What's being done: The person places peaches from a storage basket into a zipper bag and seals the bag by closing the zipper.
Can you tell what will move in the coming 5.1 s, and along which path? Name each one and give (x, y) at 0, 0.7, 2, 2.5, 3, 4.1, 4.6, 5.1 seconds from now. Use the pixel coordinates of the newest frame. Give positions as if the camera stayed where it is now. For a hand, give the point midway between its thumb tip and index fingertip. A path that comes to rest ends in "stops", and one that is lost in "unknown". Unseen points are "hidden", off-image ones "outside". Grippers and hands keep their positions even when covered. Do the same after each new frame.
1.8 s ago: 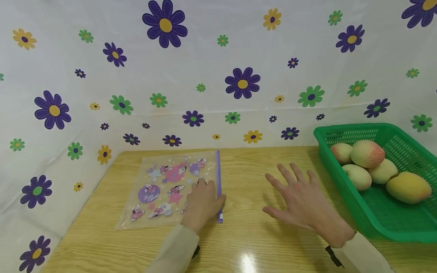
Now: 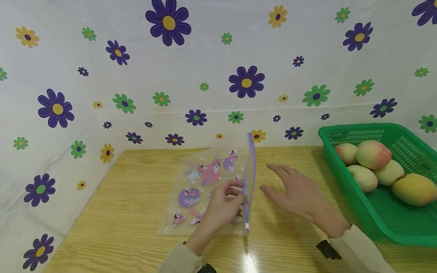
clear cartoon-print bag with purple zipper: (210, 188) (216, 191) (215, 191) (217, 190) (218, 192) (228, 190) (224, 190) (230, 184)
left hand: (237, 186) (244, 188) (242, 176) (241, 173) (231, 171) (249, 173) (252, 176) (224, 164)

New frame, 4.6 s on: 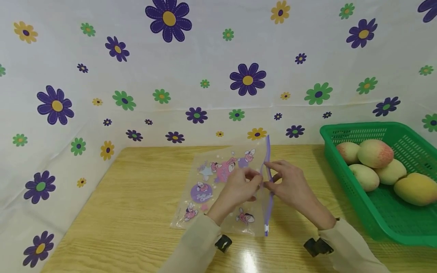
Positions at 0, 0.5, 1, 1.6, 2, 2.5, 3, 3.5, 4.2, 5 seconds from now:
left hand: (253, 175) (225, 163) (226, 163) (223, 165) (224, 162) (224, 163) (223, 165) stops
right hand: (256, 171) (263, 170) (259, 173) (259, 171) (256, 168) (259, 170) (264, 173) (270, 171) (283, 167) (298, 157)

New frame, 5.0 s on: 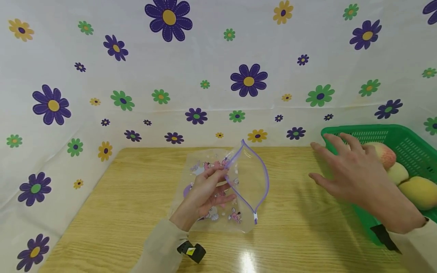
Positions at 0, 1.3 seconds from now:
right hand: (299, 159) (329, 152)

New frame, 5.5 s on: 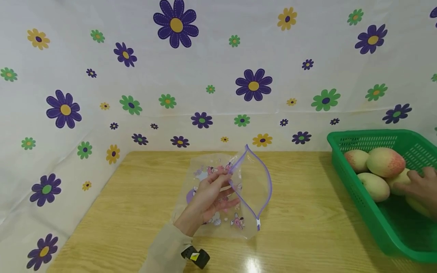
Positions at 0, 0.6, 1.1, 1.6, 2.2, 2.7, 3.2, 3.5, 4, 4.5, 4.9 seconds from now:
yellow mango-shaped fruit: hidden (426, 199) (424, 188) (421, 180) (418, 169) (417, 165) (413, 162) (405, 158) (399, 154) (387, 154) (379, 154)

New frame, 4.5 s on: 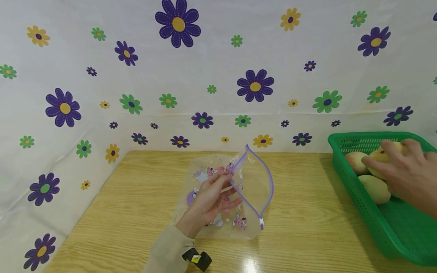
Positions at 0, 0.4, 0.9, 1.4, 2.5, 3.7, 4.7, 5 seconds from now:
yellow mango-shaped fruit: (389, 156) (381, 156) (362, 162) (353, 164) (332, 168) (308, 172) (282, 176) (274, 179)
left hand: (225, 172) (225, 172) (225, 172) (225, 172) (226, 172) (232, 177) stops
right hand: (362, 164) (353, 166) (340, 170) (333, 170) (311, 175) (290, 180) (266, 182) (258, 185)

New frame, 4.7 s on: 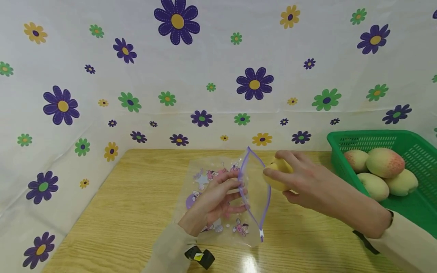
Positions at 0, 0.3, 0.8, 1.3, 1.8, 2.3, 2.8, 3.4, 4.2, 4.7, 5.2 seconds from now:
clear cartoon-print bag with purple zipper: (224, 199) (225, 199) (227, 200) (227, 201) (226, 200) (228, 200) (228, 193) (226, 178) (241, 178) (238, 178) (231, 181)
yellow mango-shaped fruit: (281, 174) (274, 177) (270, 186) (273, 193) (266, 195) (266, 201) (253, 197) (221, 186) hidden hidden hidden
left hand: (233, 174) (234, 175) (233, 174) (230, 175) (229, 175) (226, 173) (222, 167) (214, 148) (233, 155) (233, 160) (228, 164)
right hand: (266, 181) (258, 183) (256, 191) (259, 198) (251, 195) (252, 199) (251, 193) (249, 174) (258, 173) (255, 173) (250, 178)

